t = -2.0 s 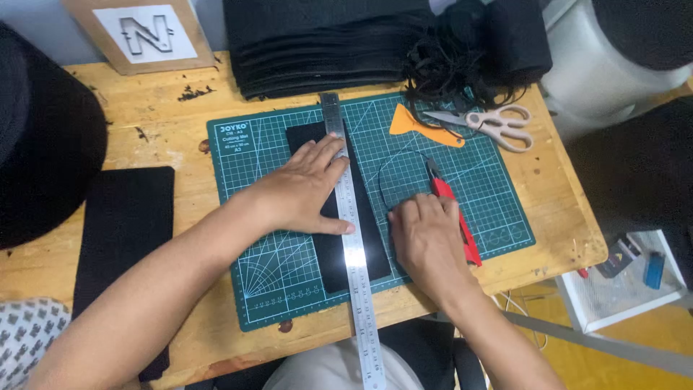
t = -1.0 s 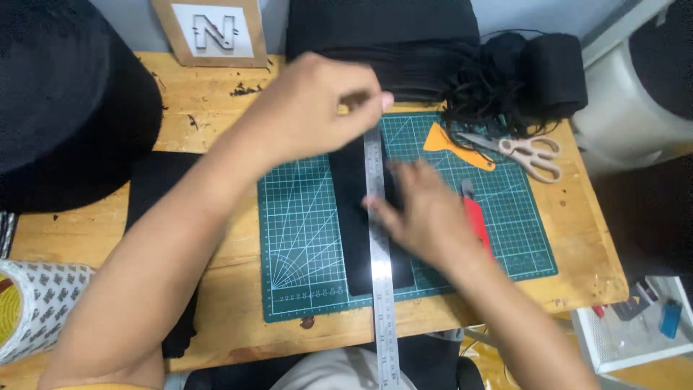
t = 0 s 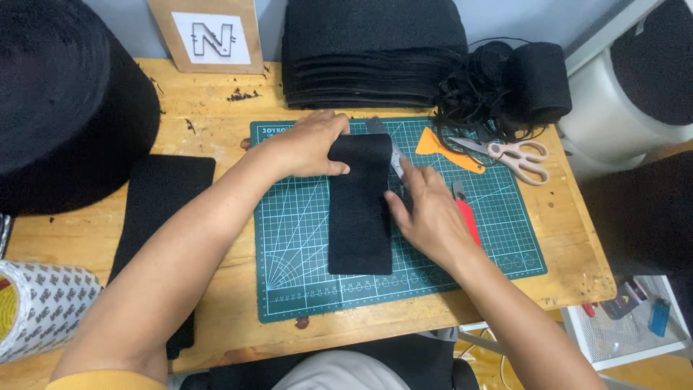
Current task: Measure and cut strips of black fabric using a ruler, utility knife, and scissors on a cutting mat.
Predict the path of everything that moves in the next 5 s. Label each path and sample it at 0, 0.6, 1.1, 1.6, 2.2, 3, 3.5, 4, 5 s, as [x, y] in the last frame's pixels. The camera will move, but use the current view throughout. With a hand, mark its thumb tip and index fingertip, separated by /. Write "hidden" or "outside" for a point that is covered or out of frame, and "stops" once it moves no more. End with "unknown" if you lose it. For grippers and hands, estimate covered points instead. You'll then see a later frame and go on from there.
black fabric strip: [360, 204] [354, 153] [335, 147] [338, 141] [331, 139] [315, 225] [305, 221] [301, 210] [296, 212]
steel ruler: [433, 238] [438, 221] stops
left hand: [345, 171]/[344, 137] [360, 86]/[353, 63] [316, 76]/[321, 66] [312, 67]/[319, 55] [307, 59]/[311, 46] [299, 155]/[289, 153] [289, 162]/[280, 153] [290, 151]/[283, 139] [283, 150]/[273, 142]
right hand: [393, 196]/[402, 162] [377, 147]/[378, 139] [366, 190]/[358, 186] [370, 197]/[361, 184] [370, 202]/[363, 201] [351, 286]/[348, 226] [309, 290]/[300, 263] [299, 293]/[291, 267] [293, 314]/[274, 291]

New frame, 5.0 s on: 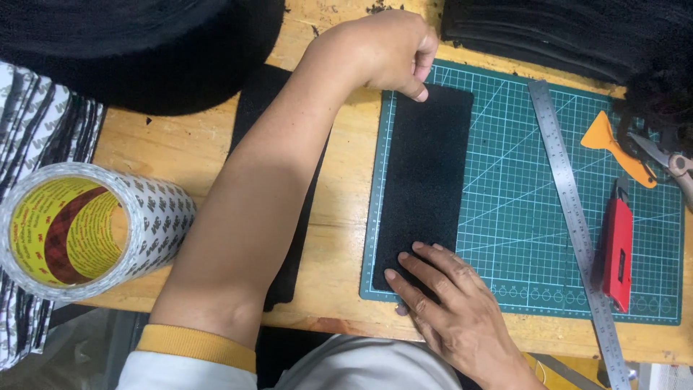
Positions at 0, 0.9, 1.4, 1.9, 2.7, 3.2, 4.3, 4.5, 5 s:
left hand: [421, 100]/[414, 86] [419, 101]/[412, 86] [417, 100]/[410, 85] [417, 97]/[410, 83] [416, 96]/[409, 83] [413, 96]/[407, 85] [413, 99]/[403, 86] [411, 98]/[402, 85] [405, 92]/[393, 82]
right hand: [407, 308]/[387, 275] [401, 305]/[383, 276] [400, 304]/[382, 275] [403, 303]/[383, 274] [400, 303]/[383, 275] [404, 305]/[385, 277] [385, 310]/[387, 275] [368, 326]/[390, 272] [351, 333]/[385, 277]

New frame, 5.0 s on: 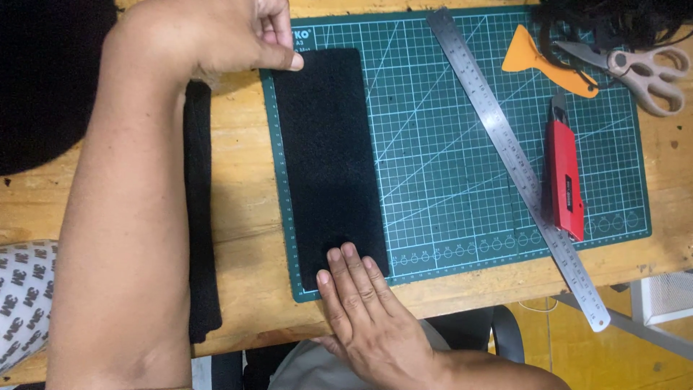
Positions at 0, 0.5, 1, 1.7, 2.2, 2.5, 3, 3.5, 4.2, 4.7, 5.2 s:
black fabric strip: [330, 166] [330, 166] [332, 166] [334, 167] [331, 170] [332, 169] [332, 167] [336, 163] [363, 194] [327, 224] [322, 203]
left hand: [295, 66]/[280, 57] [298, 64]/[282, 57] [301, 62]/[283, 58] [309, 64]/[291, 57] [303, 69]/[285, 57] [303, 67]/[288, 58] [301, 66]/[281, 61] [307, 54]/[295, 40] outside unknown
right hand: [306, 336]/[319, 274] [307, 332]/[320, 274] [315, 332]/[323, 274] [312, 337]/[325, 278] [311, 337]/[324, 279] [309, 339]/[323, 278] [310, 334]/[323, 275] [366, 291]/[377, 229] [395, 81]/[420, 100] [225, 203]/[187, 180] [212, 144]/[189, 129]

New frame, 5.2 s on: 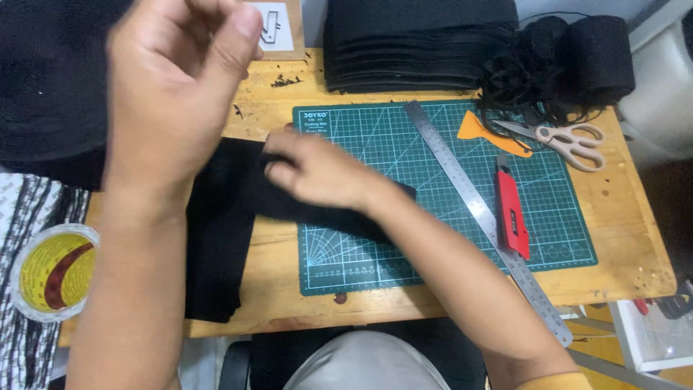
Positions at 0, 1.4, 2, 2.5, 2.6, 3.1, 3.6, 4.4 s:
black fabric strip: [325, 210] [368, 214] [371, 213] [363, 199] [360, 198] [353, 195] [361, 192] [367, 191]
beige-handled scissors: [550, 136] [544, 138] [565, 155] [594, 164] [546, 164] [452, 157] [428, 161] [419, 169]
left hand: [254, 6]/[246, 20] [358, 149]/[374, 139] [398, 140]/[384, 144] [379, 127]/[374, 126] [377, 125]/[371, 127] [378, 125]/[366, 128] [381, 124]/[367, 130] [386, 130]/[376, 128]
right hand: [262, 165]/[249, 158] [551, 163]/[561, 134] [585, 169]/[581, 138] [587, 183]/[586, 162] [542, 188]/[532, 160] [458, 187]/[434, 154] [438, 184]/[417, 158] [430, 186]/[407, 161]

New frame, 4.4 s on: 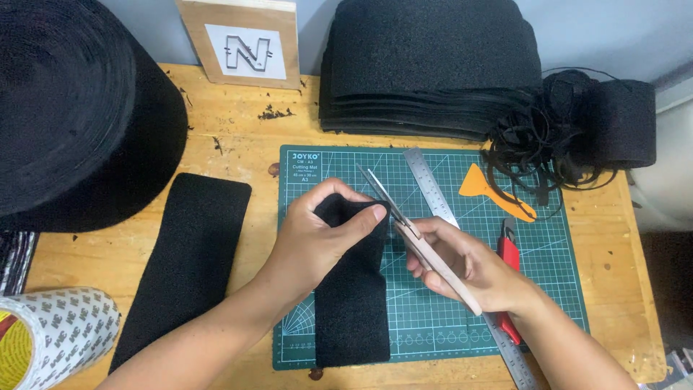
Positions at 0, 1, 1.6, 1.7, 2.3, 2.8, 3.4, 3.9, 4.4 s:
beige-handled scissors: [415, 236] [411, 236] [411, 237] [412, 238] [412, 239] [412, 237] [428, 221] [435, 230] [424, 248]
left hand: [381, 211]/[370, 204] [379, 213]/[370, 206] [378, 216]/[370, 209] [381, 218]/[372, 211] [382, 221]/[375, 215] [381, 221]/[373, 215] [382, 214]/[372, 207] [382, 214]/[373, 205] [388, 230]/[380, 220]
right hand: [425, 276]/[402, 234] [418, 273]/[399, 234] [419, 271]/[402, 235] [417, 273]/[400, 236] [418, 276]/[399, 237] [416, 271]/[400, 233] [423, 259]/[413, 225] [428, 269]/[418, 226] [427, 285]/[409, 237]

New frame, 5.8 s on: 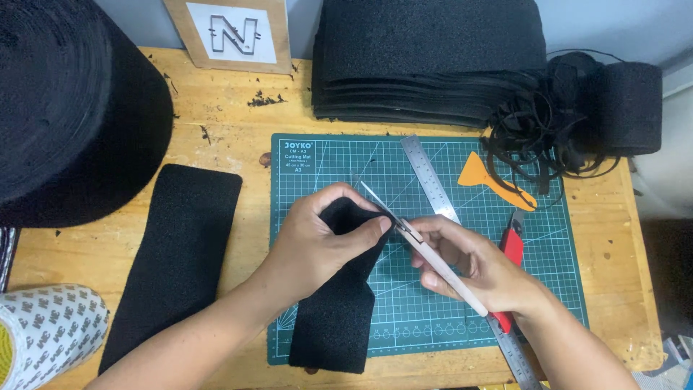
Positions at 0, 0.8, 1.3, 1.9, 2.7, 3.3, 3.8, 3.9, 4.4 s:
black fabric strip: [338, 290] [341, 285] [368, 280] [386, 301] [392, 296] [391, 290] stops
beige-handled scissors: [417, 239] [429, 234] [425, 227] [438, 211] [429, 220] [417, 232] [416, 232] [416, 232] [411, 228]
left hand: [387, 222]/[382, 214] [383, 214]/[378, 205] [382, 203]/[372, 194] [405, 231]/[407, 212] [378, 206]/[379, 197] stops
right hand: [420, 276]/[400, 228] [432, 268]/[411, 231] [420, 265]/[410, 223] [413, 247]/[424, 202] [424, 263]/[411, 221] [415, 272]/[401, 227] [413, 271]/[398, 225] [413, 270]/[398, 224] [411, 265]/[401, 227]

